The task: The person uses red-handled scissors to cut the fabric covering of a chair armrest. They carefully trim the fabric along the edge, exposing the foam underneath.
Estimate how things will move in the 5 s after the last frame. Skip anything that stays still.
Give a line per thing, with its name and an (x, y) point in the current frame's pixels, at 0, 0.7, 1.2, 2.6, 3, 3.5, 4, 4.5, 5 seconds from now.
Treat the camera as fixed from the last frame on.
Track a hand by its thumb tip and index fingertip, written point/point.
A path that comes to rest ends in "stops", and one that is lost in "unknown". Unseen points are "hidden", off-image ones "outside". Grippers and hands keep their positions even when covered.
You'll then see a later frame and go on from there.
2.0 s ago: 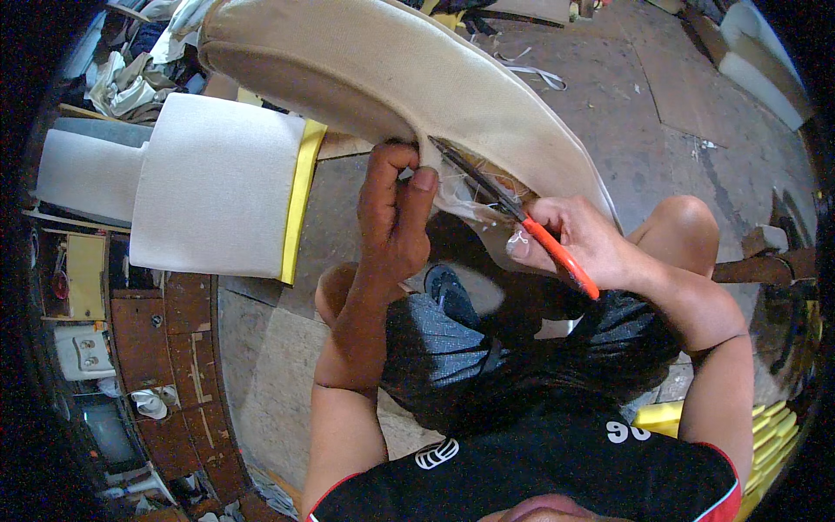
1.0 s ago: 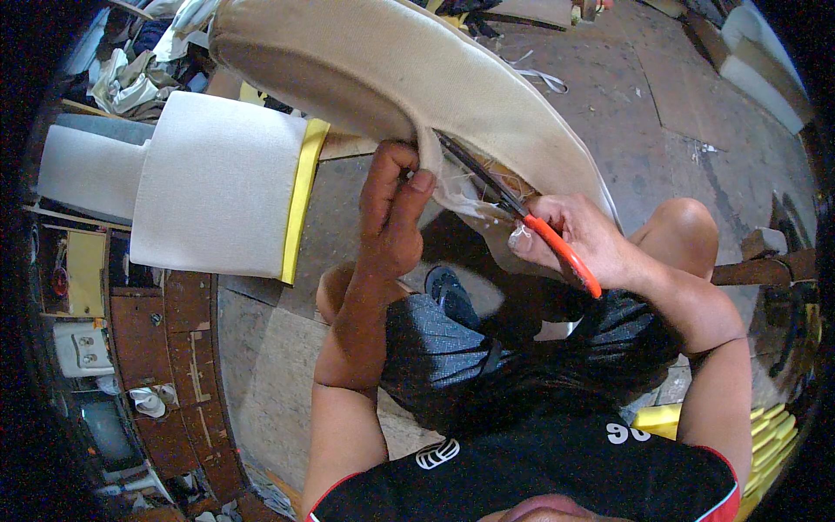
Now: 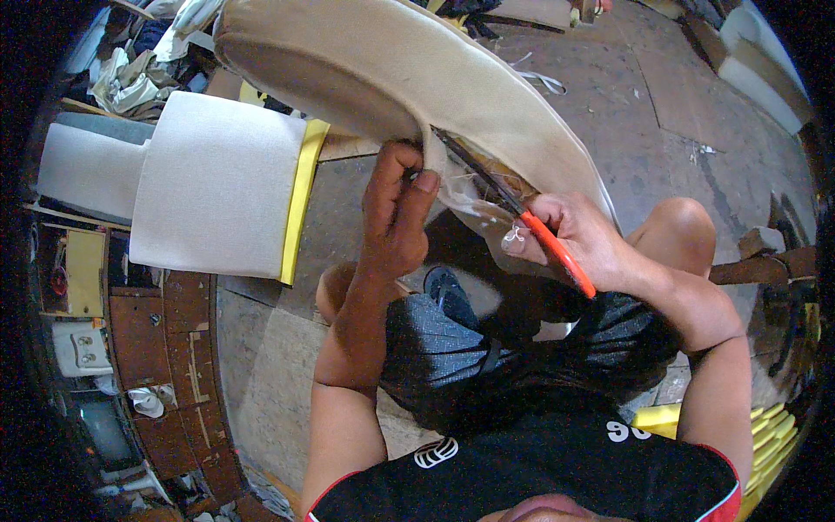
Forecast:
red-handled scissors: (517, 207) (580, 123) (536, 126) (510, 218) (509, 211) (514, 215) (509, 209) (505, 206) (504, 197)
beige fabric-covered chair armrest: (444, 106) (433, 109) (422, 117) (436, 112) stops
left hand: (428, 171)/(427, 172) (426, 162)/(417, 152) (397, 156)/(387, 162) (415, 161)/(410, 157) (415, 163)/(412, 158) (405, 167)/(402, 170) (405, 168)/(402, 170) (408, 169)/(404, 169) (413, 163)/(405, 157)
right hand: (503, 246)/(532, 247) (555, 146)/(578, 122) (538, 156)/(556, 137) (502, 254)/(519, 256) (501, 253)/(520, 247) (505, 256)/(532, 258) (498, 245)/(528, 255) (492, 241)/(533, 253) (492, 241)/(516, 234)

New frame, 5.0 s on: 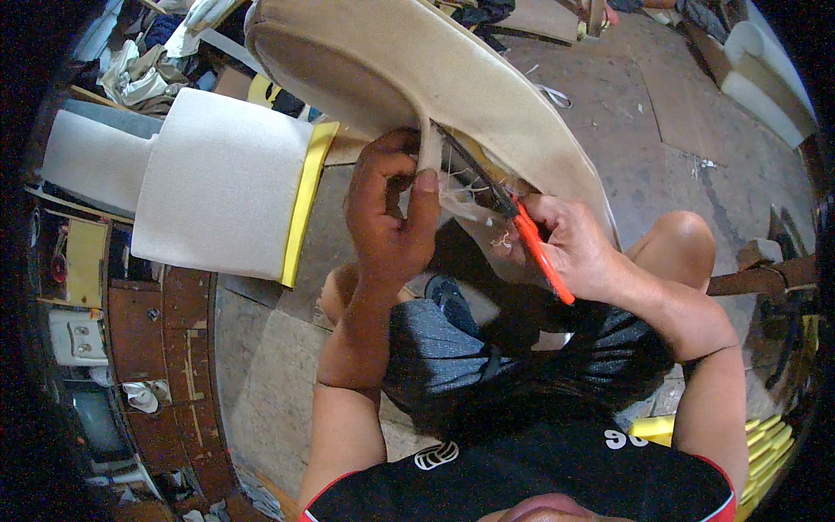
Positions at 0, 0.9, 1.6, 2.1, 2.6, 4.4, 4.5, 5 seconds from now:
red-handled scissors: (509, 205) (509, 224) (508, 213) (511, 213) (502, 207) (542, 143) (541, 143) (567, 189)
beige fabric-covered chair armrest: (451, 116) (447, 118) (451, 117) (452, 113) (451, 113) (428, 129) stops
left hand: (424, 168)/(416, 163) (405, 156)/(403, 145) (412, 155)/(409, 144) (403, 155)/(399, 143) (403, 156)/(401, 143) (379, 139)/(358, 137) (375, 140)/(354, 138) (389, 160)/(379, 153)
right hand: (497, 247)/(520, 242) (503, 262)/(530, 266) (498, 252)/(520, 247) (502, 246)/(521, 252) (484, 245)/(505, 249) (550, 168)/(562, 149) (550, 171)/(561, 151) (540, 233)/(544, 201)

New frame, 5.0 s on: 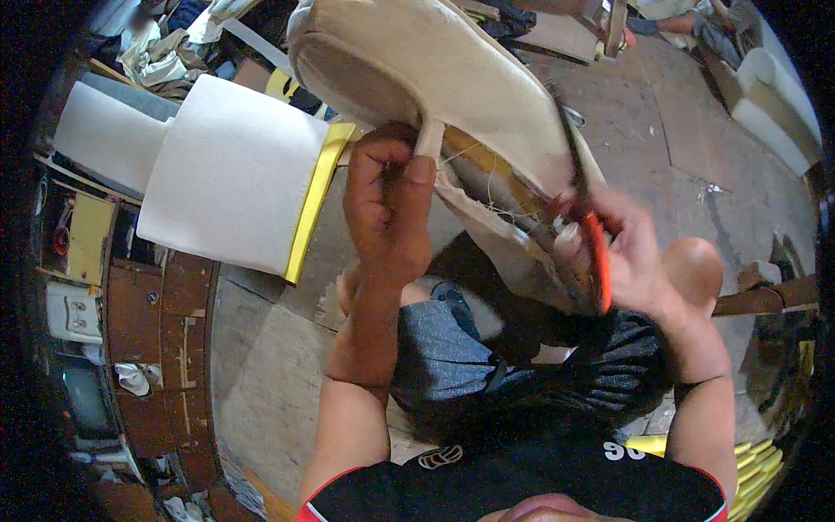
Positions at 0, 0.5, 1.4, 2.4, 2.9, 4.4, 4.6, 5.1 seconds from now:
red-handled scissors: (583, 202) (518, 220) (510, 218) (511, 210) (555, 197) (510, 140) (503, 120) (587, 79)
beige fabric-covered chair armrest: (459, 133) (467, 125) (465, 125) (467, 123) (456, 128) (464, 118) (471, 105) (523, 133)
left hand: (420, 160)/(409, 152) (425, 158)/(414, 149) (422, 161)/(411, 150) (420, 162)/(409, 149) (410, 156)/(398, 148) (516, 160)/(504, 144) (509, 150)/(502, 138) (490, 182)/(494, 188)
right hand: (556, 242)/(560, 212) (506, 262)/(513, 256) (497, 250)/(512, 255) (495, 241)/(508, 247) (530, 224)/(557, 209) (523, 166)/(523, 138) (519, 150)/(523, 128) (570, 94)/(588, 84)

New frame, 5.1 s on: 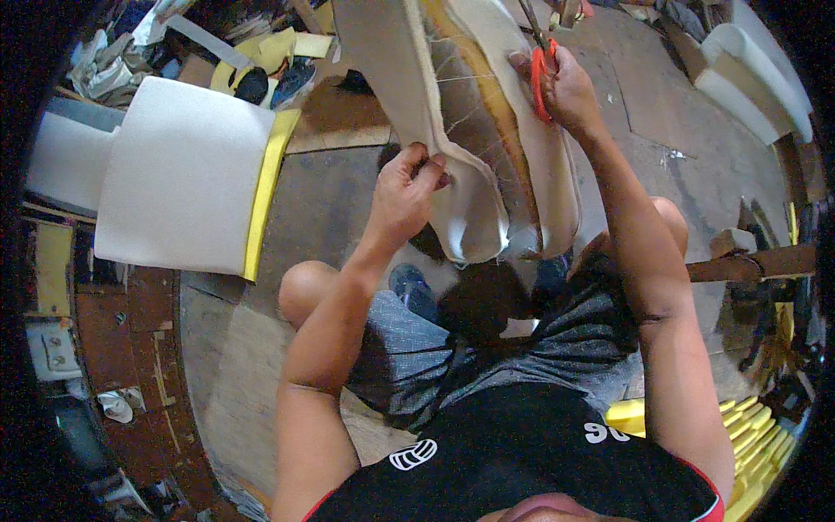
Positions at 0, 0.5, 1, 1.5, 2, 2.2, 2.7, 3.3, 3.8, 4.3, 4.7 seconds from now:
red-handled scissors: (541, 46) (516, 54) (489, 59) (485, 64) (474, 74) (475, 74) (469, 75) (463, 75) (460, 77) stops
beige fabric-covered chair armrest: (472, 104) (468, 133) (460, 133) (455, 145) (448, 152) (449, 153) (445, 153) (442, 152) (439, 151) stops
left hand: (439, 158)/(443, 164) (442, 170)/(434, 165) (417, 152)/(415, 153) (403, 171)/(383, 158) (398, 176)/(393, 167) (395, 179)/(394, 173) (401, 177)/(397, 169) (396, 179)/(392, 172) (393, 178)/(392, 171) (391, 171)/(397, 171) (381, 173)/(392, 163)
right hand: (523, 62)/(543, 51) (502, 79)/(515, 55) (478, 84)/(498, 65) (475, 79)/(494, 51) (469, 73)/(484, 50) (472, 75)/(485, 53) (465, 79)/(479, 53) (459, 79)/(475, 52) (456, 80)/(472, 61) (451, 87)/(469, 61) (450, 92)/(468, 59)

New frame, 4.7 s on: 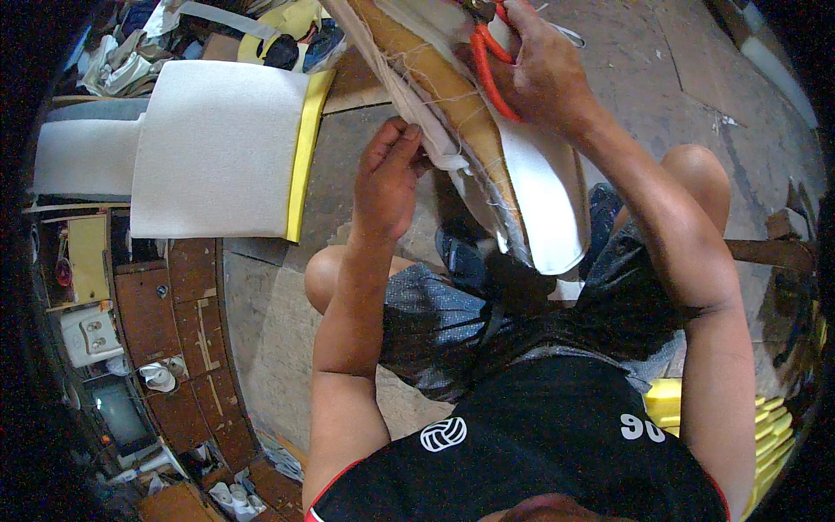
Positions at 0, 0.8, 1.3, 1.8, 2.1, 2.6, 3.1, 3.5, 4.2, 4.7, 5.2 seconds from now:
red-handled scissors: (484, 20) (504, 85) (598, 62) (584, 80) (620, 64) (668, 172) (557, 202) (553, 189) (560, 183) (556, 187) (547, 183)
beige fabric-covered chair armrest: (466, 103) (389, 68) (438, 46) (449, 57) (453, 69) (446, 64) (445, 64) (436, 66) stops
left hand: (410, 127)/(422, 116) (344, 72)/(317, 73) (388, 103)/(369, 103) (416, 108)/(380, 110) (425, 135)/(393, 129) (437, 134)/(416, 125) (435, 135)/(418, 128) (433, 137)/(416, 133) (425, 138)/(414, 130) (427, 135)/(414, 131) (437, 138)/(426, 128)
right hand: (477, 34)/outside (490, 115)/(502, 71) (541, 107)/(566, 41) (546, 102)/(534, 38) (570, 78)/(557, 31) (589, 249)/(609, 179) (528, 259)/(550, 236) (527, 247)/(550, 232) (534, 240)/(555, 226) (531, 243)/(558, 235) (516, 242)/(551, 229)

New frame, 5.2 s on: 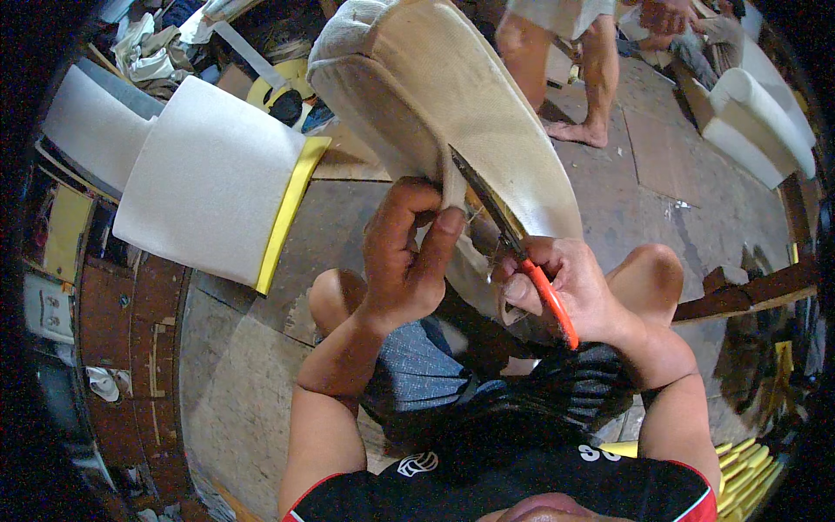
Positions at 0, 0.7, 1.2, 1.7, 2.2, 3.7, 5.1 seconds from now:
red-handled scissors: (518, 252) (534, 254) (580, 209) (513, 267) (513, 260) (541, 255) (504, 256)
left hand: (454, 211)/(446, 203) (433, 198)/(415, 186) (400, 187)/(398, 186) (420, 190)/(409, 186) (430, 195)/(415, 189) (420, 179)/(385, 162) (408, 182)/(379, 165)
right hand: (495, 290)/(518, 287) (510, 292)/(545, 275) (552, 249)/(554, 252) (501, 305)/(513, 305) (493, 300)/(515, 299) (521, 299)/(543, 283) (495, 307)/(530, 277)

